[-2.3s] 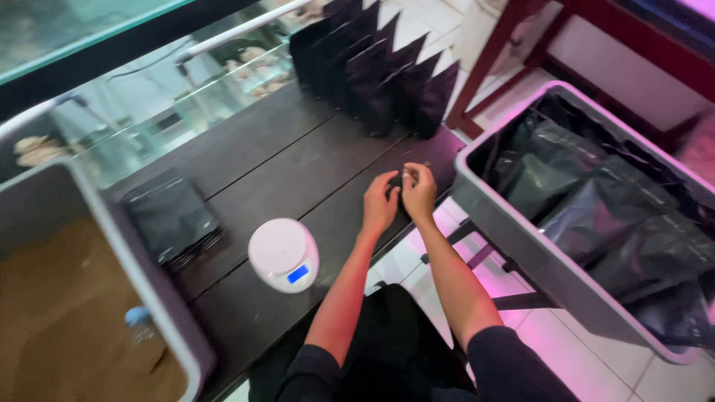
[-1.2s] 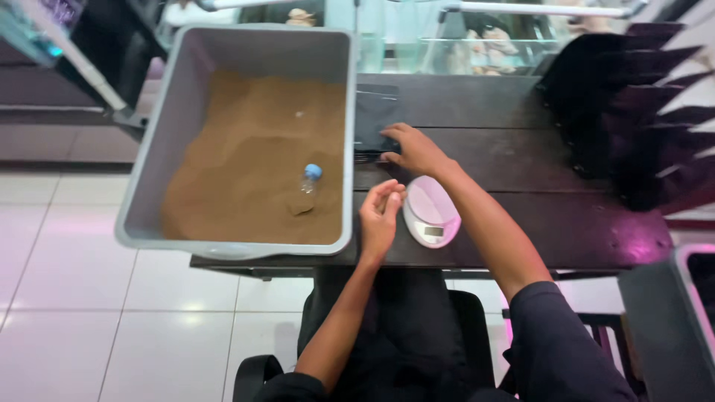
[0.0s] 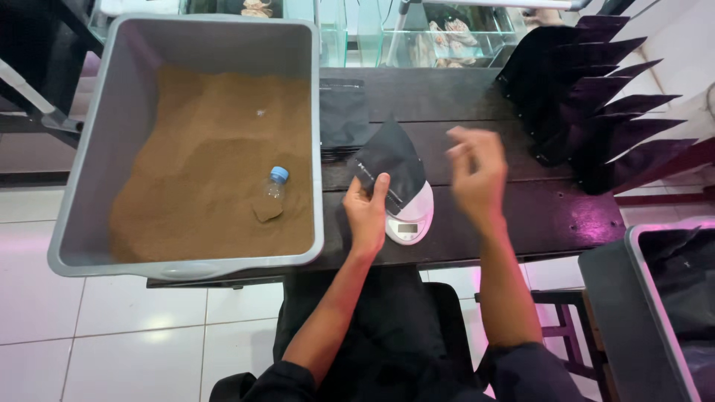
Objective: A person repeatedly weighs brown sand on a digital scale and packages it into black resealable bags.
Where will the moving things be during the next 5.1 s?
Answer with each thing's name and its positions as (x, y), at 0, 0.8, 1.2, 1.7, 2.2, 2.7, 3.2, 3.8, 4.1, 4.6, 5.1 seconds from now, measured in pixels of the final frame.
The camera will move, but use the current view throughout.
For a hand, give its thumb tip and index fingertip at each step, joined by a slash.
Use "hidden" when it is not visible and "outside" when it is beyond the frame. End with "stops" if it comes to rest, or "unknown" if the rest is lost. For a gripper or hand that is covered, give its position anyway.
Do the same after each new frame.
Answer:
black resealable pouch: (390, 165) (372, 159) (368, 165) (385, 170) (387, 168) (423, 151) (437, 171) (434, 178) (441, 183) (437, 203) (330, 145)
left hand: (387, 175)/(382, 166) (408, 180)/(410, 183) (415, 180)/(402, 192) (415, 190)/(406, 199) (433, 186)/(425, 192) (441, 193)/(433, 178) (397, 149)/(382, 133) (376, 161)/(383, 164) (413, 180)/(400, 147) (456, 229)/(466, 167) (348, 157)/(320, 116)
right hand: (456, 145)/(450, 132) (420, 183)/(414, 173) (420, 183)/(415, 184) (437, 173)/(430, 167) (441, 199)/(439, 193) (427, 208)/(425, 183) (436, 223)/(437, 193) (473, 199)/(467, 208) (454, 211)/(463, 214) (459, 212)/(467, 198) (359, 103)/(351, 69)

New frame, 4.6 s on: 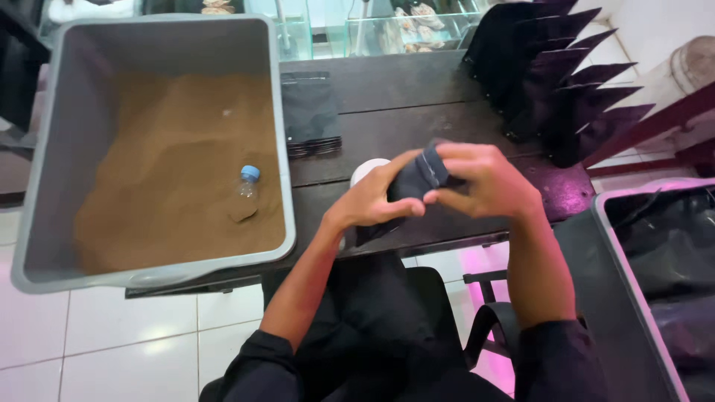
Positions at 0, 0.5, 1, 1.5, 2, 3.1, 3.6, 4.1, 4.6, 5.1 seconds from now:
black resealable pouch: (404, 190) (286, 142) (133, 175) (89, 198) (99, 188) (134, 179) (143, 176) (162, 182) (137, 175) (145, 177)
cut plastic bottle scoop with blue cap: (246, 192) (246, 192) (248, 196) (207, 156) (193, 182) (232, 169) (226, 163) (159, 127) (226, 155) (231, 166)
left hand: (426, 214)/(432, 152) (304, 151)/(275, 112) (164, 171)/(96, 142) (112, 186)/(55, 177) (129, 179)/(52, 166) (164, 173)/(87, 155) (176, 178)/(99, 151) (199, 187)/(136, 151) (169, 174)/(93, 150) (182, 182)/(95, 151)
right hand: (427, 197)/(434, 182) (313, 96)/(300, 62) (262, 182)/(257, 175) (227, 154)/(205, 139) (210, 199)/(201, 183) (243, 149)/(245, 148) (242, 169)/(240, 159) (201, 124)/(170, 106) (242, 138)/(236, 133) (244, 171)/(231, 161)

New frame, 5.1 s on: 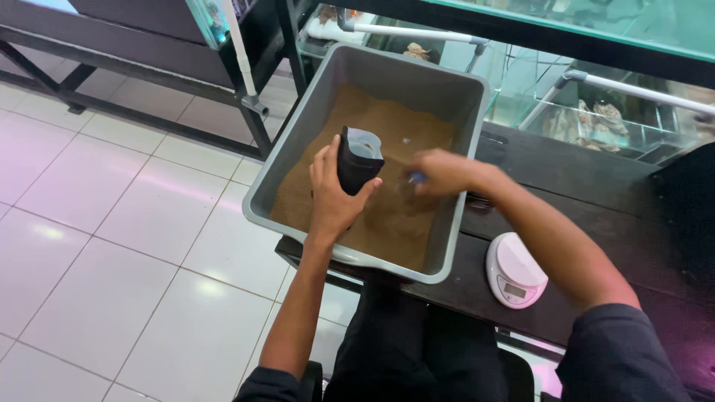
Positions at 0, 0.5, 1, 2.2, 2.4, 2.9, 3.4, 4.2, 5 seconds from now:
cut plastic bottle scoop with blue cap: (410, 184) (394, 135) (383, 170) (387, 131) (411, 134) (400, 208) (419, 120) (381, 223) (407, 122)
left hand: (381, 182)/(336, 136) (385, 191)/(349, 142) (370, 170)/(322, 132) (380, 184)/(343, 138) (374, 176)/(335, 136) (378, 179)/(337, 137) (382, 184)/(349, 141) (376, 176)/(337, 136) (388, 187)/(353, 141)
right hand: (417, 193)/(407, 179) (419, 144)/(407, 116) (401, 171)/(400, 161) (423, 144)/(402, 116) (434, 144)/(424, 126) (402, 221)/(398, 211) (443, 127)/(425, 107) (395, 235)/(396, 226) (434, 130)/(420, 106)

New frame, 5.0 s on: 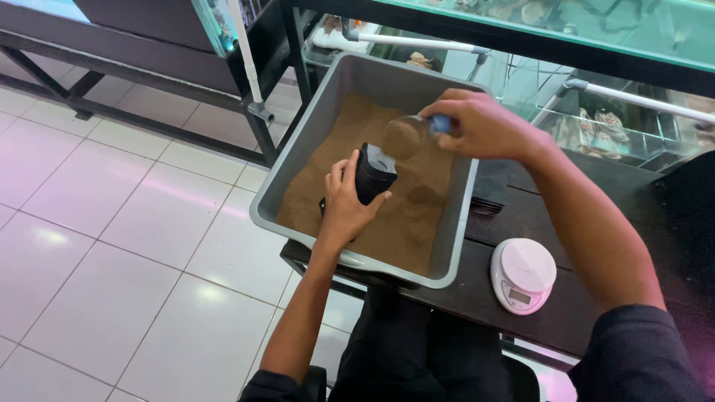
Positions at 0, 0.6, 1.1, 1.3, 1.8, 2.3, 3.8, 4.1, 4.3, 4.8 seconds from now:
cut plastic bottle scoop with blue cap: (410, 132) (399, 185) (410, 200) (422, 162) (390, 143) (390, 229) (387, 200) (388, 214) (413, 179) (395, 141)
right hand: (437, 140)/(423, 117) (424, 169)/(416, 168) (419, 212)/(412, 199) (444, 171)/(431, 154) (421, 151)/(402, 126) (417, 234)/(418, 227) (393, 197)/(386, 187) (399, 229)/(399, 218) (425, 191)/(424, 180) (420, 151)/(406, 126)

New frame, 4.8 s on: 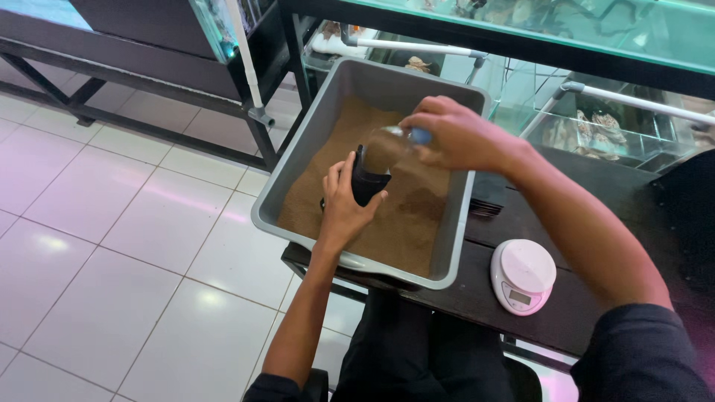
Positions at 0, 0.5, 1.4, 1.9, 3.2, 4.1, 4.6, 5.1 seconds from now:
black resealable pouch: (366, 183) (366, 180) (366, 180) (364, 180) (549, 209) (627, 295) (612, 294) (614, 295)
cut plastic bottle scoop with blue cap: (393, 143) (415, 189) (427, 127) (410, 138) (390, 236) stops
left hand: (386, 197)/(353, 153) (384, 195)/(350, 152) (383, 194)/(351, 152) (383, 194)/(350, 152) (591, 232)/(563, 172) (615, 289)/(610, 259) (593, 285)/(589, 263) (593, 287)/(592, 266)
right hand: (418, 153)/(404, 128) (429, 183)/(425, 178) (445, 138)/(433, 113) (434, 156)/(425, 127) (540, 236)/(556, 200) (653, 319)/(658, 291) (654, 328)/(650, 301) (654, 323)/(652, 299)

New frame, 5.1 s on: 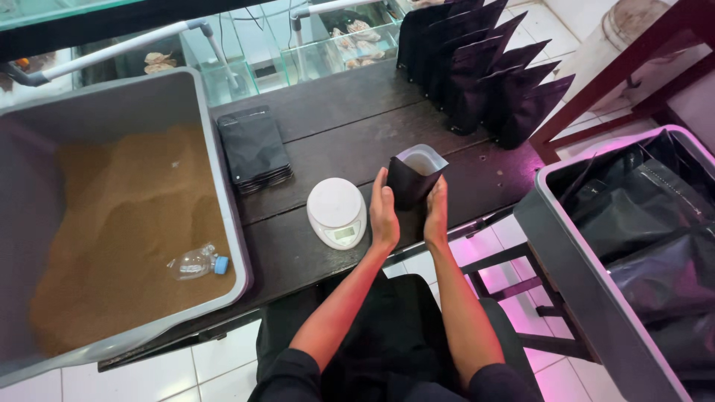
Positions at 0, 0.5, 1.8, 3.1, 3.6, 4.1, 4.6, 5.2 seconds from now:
black resealable pouch: (413, 179) (415, 180) (345, 178) (302, 161) (222, 182) (214, 197) (219, 189) (282, 161)
left hand: (386, 187)/(383, 168) (391, 186)/(390, 182) (278, 206)/(280, 202) (289, 185)/(290, 188) (207, 211)/(181, 200) (223, 224)/(210, 223) (214, 222)/(197, 218) (251, 188)/(242, 181)
right hand: (440, 184)/(436, 164) (432, 185)/(430, 182) (397, 178)/(384, 175) (333, 203)/(345, 161) (253, 209)/(263, 150) (239, 212)/(212, 166) (251, 205)/(242, 154) (297, 208)/(303, 167)

